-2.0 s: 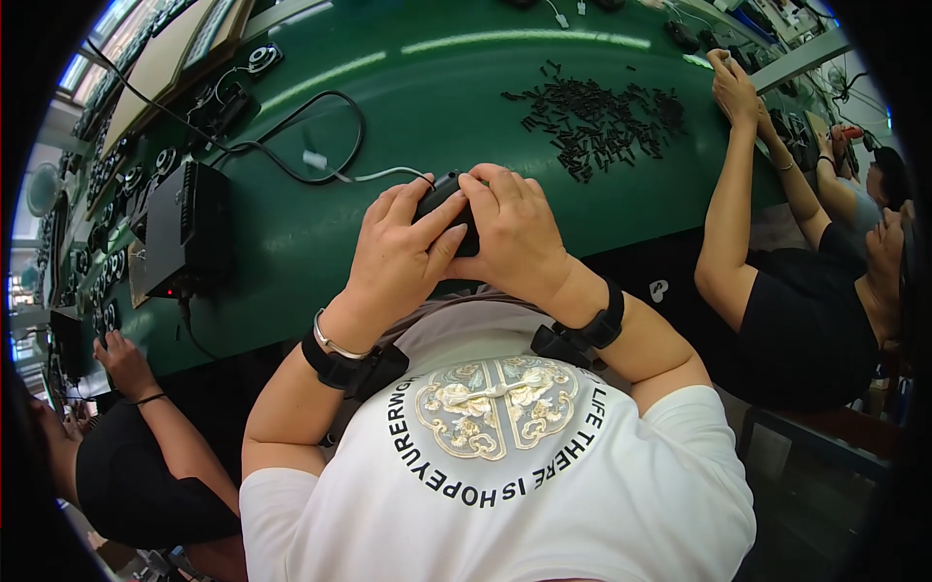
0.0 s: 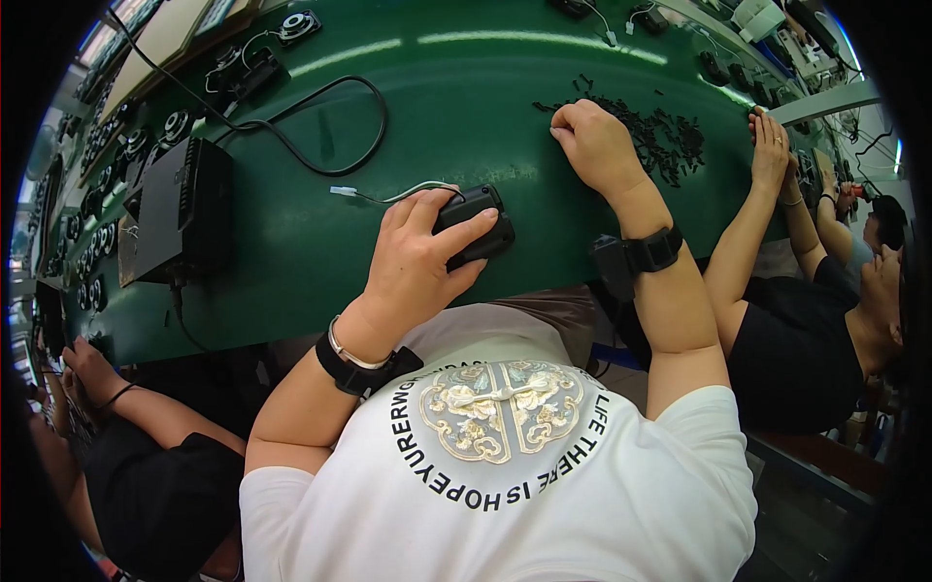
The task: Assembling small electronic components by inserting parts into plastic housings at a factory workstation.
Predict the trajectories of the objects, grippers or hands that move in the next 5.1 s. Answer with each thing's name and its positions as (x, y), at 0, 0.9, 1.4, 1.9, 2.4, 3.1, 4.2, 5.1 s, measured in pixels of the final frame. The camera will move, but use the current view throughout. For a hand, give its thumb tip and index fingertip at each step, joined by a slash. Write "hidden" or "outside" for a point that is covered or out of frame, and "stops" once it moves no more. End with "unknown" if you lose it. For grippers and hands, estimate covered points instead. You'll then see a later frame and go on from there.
small black insert strip: hidden hidden hidden hidden hidden (532, 124) (496, 221) hidden
right hand: (556, 127)/(557, 119) (499, 224)/(495, 214) (463, 201)/(445, 185) (444, 202)/(438, 190) (442, 204)/(434, 199) (528, 150)/(520, 126) (506, 217)/(508, 207) (552, 137)/(554, 131)

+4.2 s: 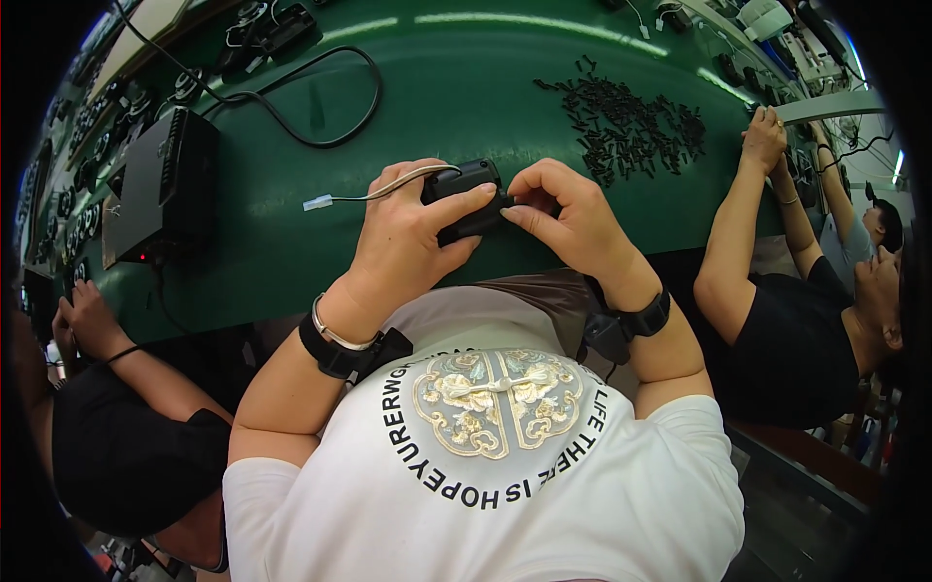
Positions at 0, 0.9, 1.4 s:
right hand: (518, 197)/(520, 187) (571, 118)/(573, 112) (471, 234)/(470, 230)

